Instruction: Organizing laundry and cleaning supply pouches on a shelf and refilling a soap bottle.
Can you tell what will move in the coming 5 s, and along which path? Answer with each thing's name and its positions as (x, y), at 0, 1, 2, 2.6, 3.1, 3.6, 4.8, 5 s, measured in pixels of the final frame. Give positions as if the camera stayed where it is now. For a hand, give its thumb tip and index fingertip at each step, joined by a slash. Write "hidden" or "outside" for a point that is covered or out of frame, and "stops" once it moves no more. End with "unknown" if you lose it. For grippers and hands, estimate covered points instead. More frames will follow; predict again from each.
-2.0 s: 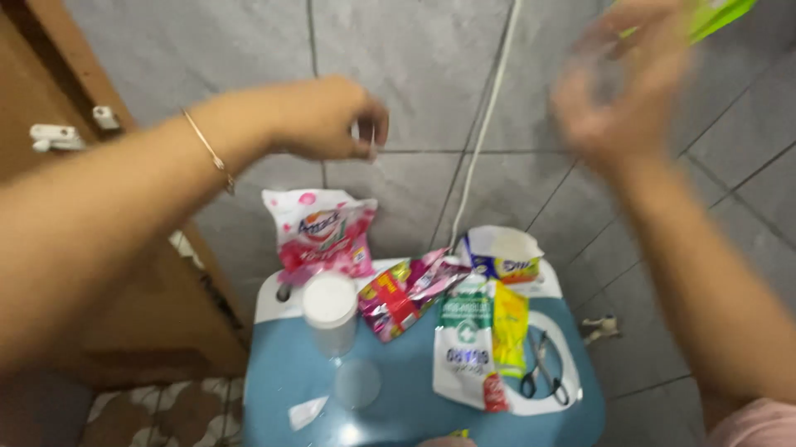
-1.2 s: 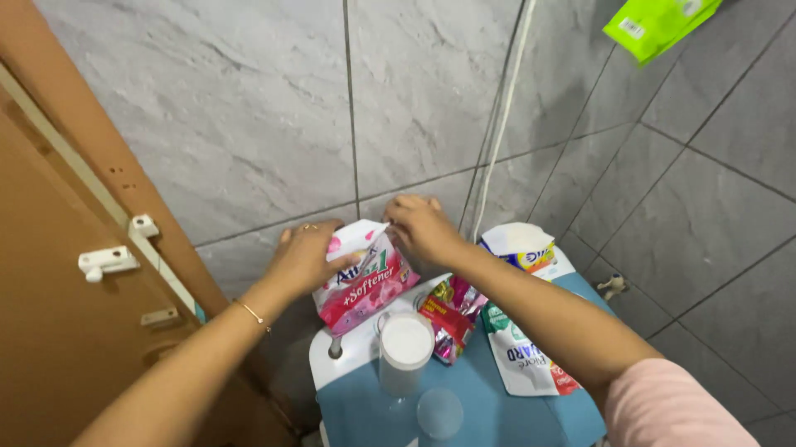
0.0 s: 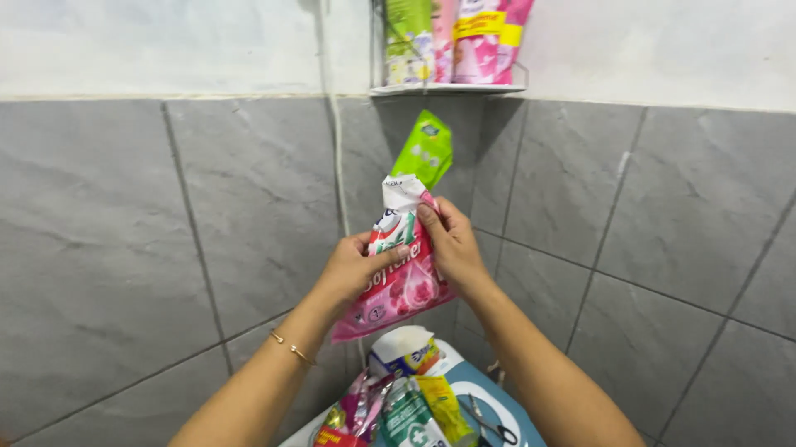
pink and white Attack detergent bag: (396, 267) (532, 205) (540, 43) (536, 52) (533, 49) hidden hidden hidden
left hand: (406, 250)/(404, 237) (546, 158)/(542, 168) (448, 121)/(465, 82) (466, 137)/(475, 113) (439, 165)/(447, 142) (364, 255)/(365, 236) outside outside
right hand: (425, 208)/(415, 210) (529, 189)/(529, 177) (528, 36)/(548, 15) (527, 64)/(551, 26) (533, 90)/(530, 54) (486, 180)/(484, 166) outside outside

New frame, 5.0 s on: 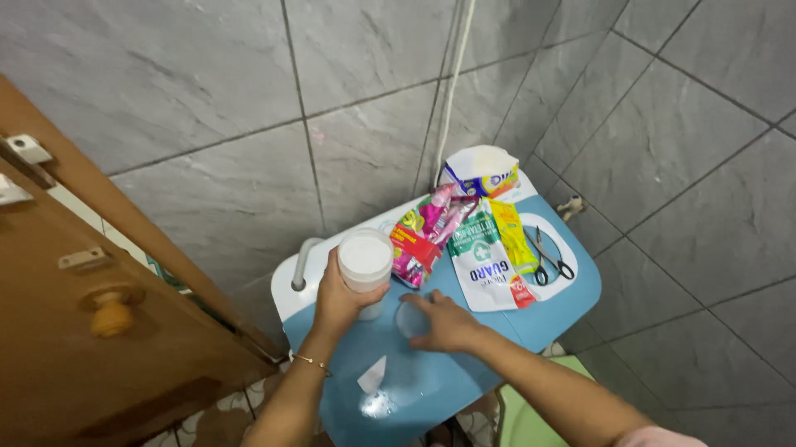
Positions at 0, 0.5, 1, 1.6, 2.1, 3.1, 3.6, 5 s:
tall white plastic jar: (366, 271) (381, 280) (394, 280) (654, 187) (779, 58) outside outside outside
round translucent lid: (413, 319) (392, 247) (408, 214) hidden hidden outside outside hidden
left hand: (389, 289)/(352, 244) (403, 292)/(376, 240) (418, 275)/(391, 212) (559, 178)/(550, 132) (732, 78)/outside outside outside outside
right hand: (415, 346)/(408, 292) (412, 273)/(377, 217) (398, 249)/(389, 188) (589, 88)/(534, 56) outside outside outside outside

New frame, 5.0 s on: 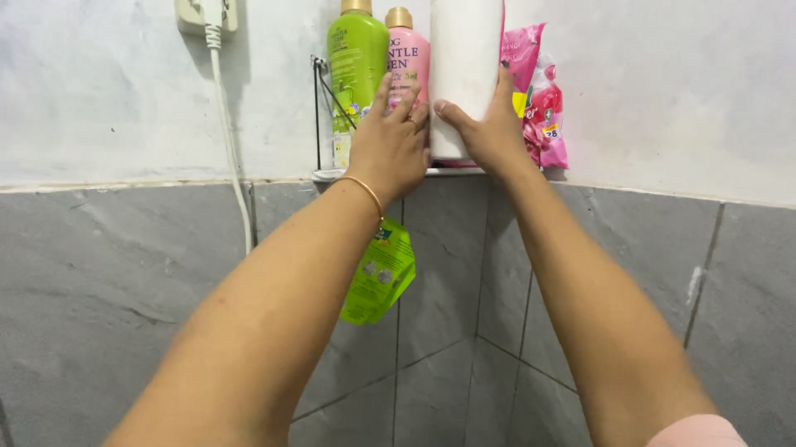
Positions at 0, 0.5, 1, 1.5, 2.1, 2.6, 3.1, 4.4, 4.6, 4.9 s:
tall white plastic jar: (465, 75) (468, 89) (471, 97) (437, 87) (439, 96) hidden hidden hidden hidden hidden
left hand: (430, 142)/(426, 105) (435, 146)/(436, 116) (439, 134)/(440, 107) (431, 142)/(423, 128) (443, 154)/(426, 139) unknown
right hand: (441, 104)/(494, 62) (445, 117)/(512, 77) (453, 116)/(512, 74) (431, 127)/(468, 75) (467, 138)/(492, 104) (470, 229)/(481, 224) outside outside outside outside

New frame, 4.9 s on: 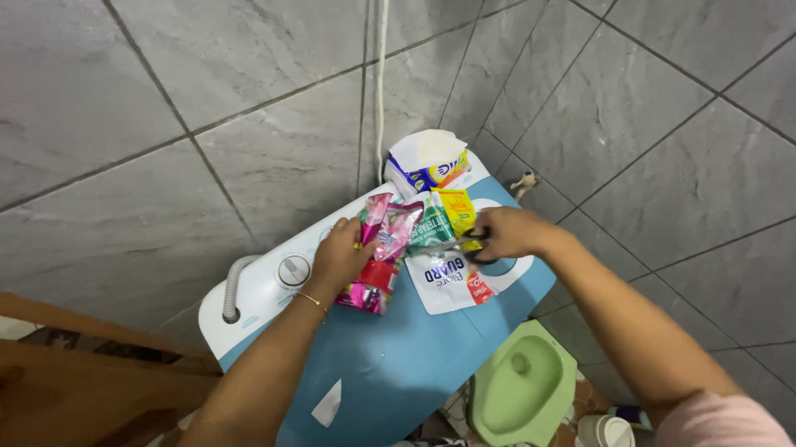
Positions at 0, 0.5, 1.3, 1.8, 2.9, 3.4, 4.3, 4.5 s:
black-handled scissors: (458, 245) (410, 236) (425, 230) (418, 234) (410, 232) (447, 219) (422, 256) (403, 264)
pink Rinso pouch: (373, 252) (365, 261) (362, 262) (378, 274) (358, 301) (315, 289) (320, 280) (320, 282)
pink Rinso pouch: (398, 236) (385, 246) (377, 243) (391, 266) (382, 311) (393, 274) (375, 327) (375, 327)
left hand: (376, 245)/(359, 233) (374, 252)/(358, 239) (365, 247)/(352, 238) (377, 259)/(368, 258) (342, 259)/(335, 264) (283, 274)/(293, 269) (348, 305)/(283, 297) (328, 312)/(296, 292)
right hand: (477, 255)/(486, 237) (434, 250)/(436, 224) (450, 243)/(453, 224) (407, 259)/(437, 238) (408, 251)/(432, 236) (436, 239)/(456, 222) (414, 256)/(447, 238) (416, 277)/(426, 251)

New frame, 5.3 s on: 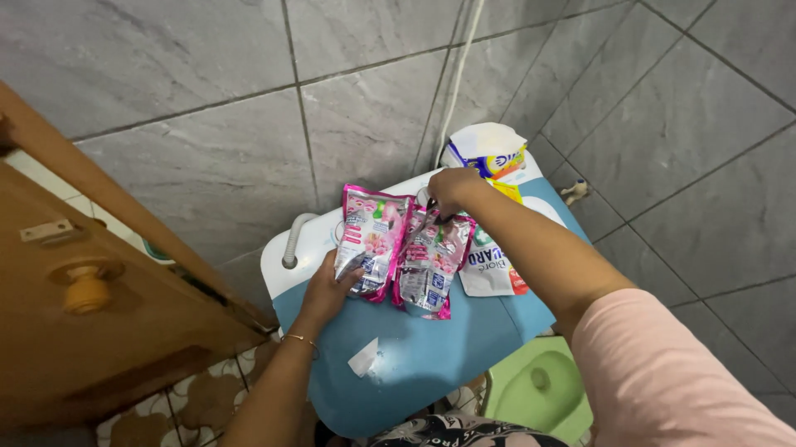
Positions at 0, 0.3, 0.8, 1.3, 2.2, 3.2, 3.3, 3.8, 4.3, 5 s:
black-handled scissors: (430, 215) (426, 222) (430, 226) (425, 233) (422, 241) (414, 255) (409, 255) (436, 246) (458, 242) (467, 248)
pink Rinso pouch: (371, 242) (373, 242) (369, 243) (367, 242) (366, 244) (362, 244) (359, 245) (346, 249) (357, 237) (404, 176)
left hand: (361, 271)/(349, 252) (361, 271)/(348, 251) (359, 271)/(349, 252) (355, 270)/(348, 254) (351, 267)/(348, 253) (345, 265)/(343, 255) (343, 264)/(343, 255) (324, 268)/(331, 254) (332, 282)/(346, 290) (326, 181)/(365, 148)
right hand: (448, 224)/(443, 206) (439, 231)/(429, 215) (439, 239)/(430, 219) (437, 250)/(432, 227) (432, 252)/(421, 231) (424, 258)/(415, 234) (415, 251)/(408, 237) (450, 255)/(460, 236) (462, 225)/(481, 213) (447, 95)/(429, 121)

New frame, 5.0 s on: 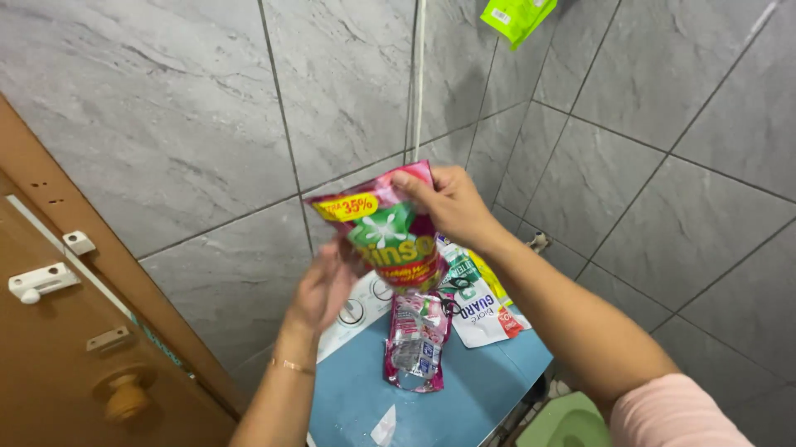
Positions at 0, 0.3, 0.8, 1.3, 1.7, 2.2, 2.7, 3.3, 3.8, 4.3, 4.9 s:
pink Rinso pouch: (388, 230) (402, 201) (479, 128) outside outside outside outside outside outside outside outside
left hand: (333, 248)/(357, 223) (375, 173)/(383, 167) (450, 84)/(460, 89) outside outside outside outside outside outside outside outside
right hand: (404, 173)/(397, 192) (446, 124)/(434, 140) (470, 194)/(482, 144) outside outside outside outside outside outside outside outside

